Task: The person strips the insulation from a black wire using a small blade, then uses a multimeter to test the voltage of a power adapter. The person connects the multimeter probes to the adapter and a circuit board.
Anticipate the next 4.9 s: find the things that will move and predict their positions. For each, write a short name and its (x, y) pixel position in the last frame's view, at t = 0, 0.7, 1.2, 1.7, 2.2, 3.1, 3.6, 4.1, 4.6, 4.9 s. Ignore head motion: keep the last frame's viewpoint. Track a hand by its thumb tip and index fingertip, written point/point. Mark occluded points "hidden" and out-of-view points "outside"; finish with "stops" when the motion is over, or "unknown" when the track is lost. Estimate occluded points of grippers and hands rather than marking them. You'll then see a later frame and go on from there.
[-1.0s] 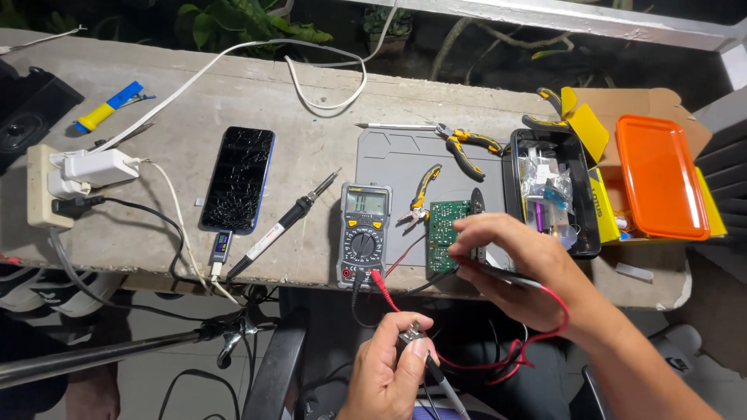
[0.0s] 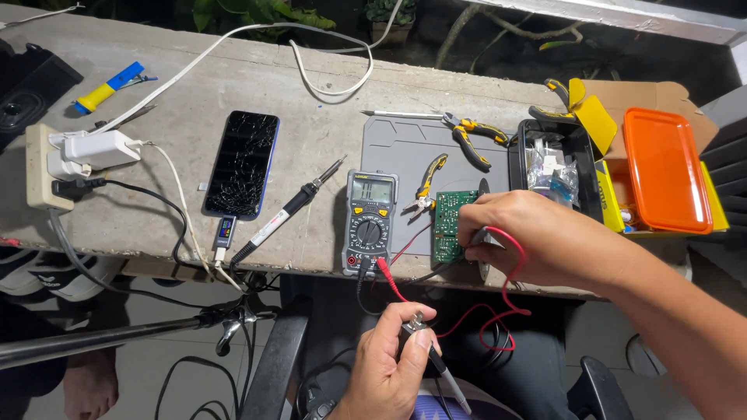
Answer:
red multimeter probe with lead: (481, 237) (470, 227) (469, 222) (469, 227) (467, 227) (471, 222) (539, 288) (450, 378) (479, 342) (510, 228)
black power plug with cord: (414, 329) (411, 332) (411, 331) (410, 331) (407, 331) (404, 330) (397, 328) (389, 329) (386, 333) (389, 337)
black multimeter probe with lead: (449, 379) (447, 381) (446, 379) (446, 380) (444, 381) (441, 382) (436, 378) (425, 361) (436, 383) (438, 387)
left hand: (426, 335)/(434, 318) (424, 336)/(432, 320) (423, 336)/(432, 319) (422, 337)/(431, 319) (421, 337)/(429, 321) (418, 337)/(426, 320) (410, 333)/(418, 314) (413, 340)/(413, 306) (409, 330)/(412, 325) (411, 332)/(415, 328)
right hand: (474, 250)/(477, 250) (480, 244)/(478, 241) (484, 242)/(479, 238) (481, 243)/(477, 243) (481, 244)/(474, 244) (478, 242)/(474, 240) (518, 306)/(493, 313) (432, 378)/(437, 366) (464, 345)/(441, 343) (483, 243)/(472, 235)

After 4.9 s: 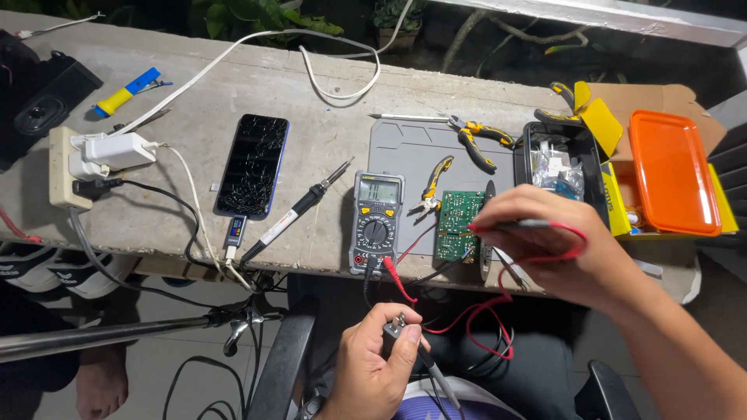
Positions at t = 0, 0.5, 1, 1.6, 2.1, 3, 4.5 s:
red multimeter probe with lead: (514, 225) (485, 219) (484, 221) (450, 354) (488, 369) hidden (506, 369)
black power plug with cord: (394, 333) (393, 333) (391, 332) (387, 316) (291, 290) (349, 313) (396, 346)
left hand: (416, 328)/(420, 324) (415, 327)/(420, 323) (414, 327)/(419, 322) (413, 312)/(415, 306) (288, 302)/(306, 256) (348, 326)/(365, 289) outside
right hand: (487, 240)/(477, 232) (471, 233)/(473, 228) (472, 233)/(473, 233) (449, 361)/(436, 334) (527, 376)/(500, 361) (469, 378)/(463, 381) (515, 324)/(518, 324)

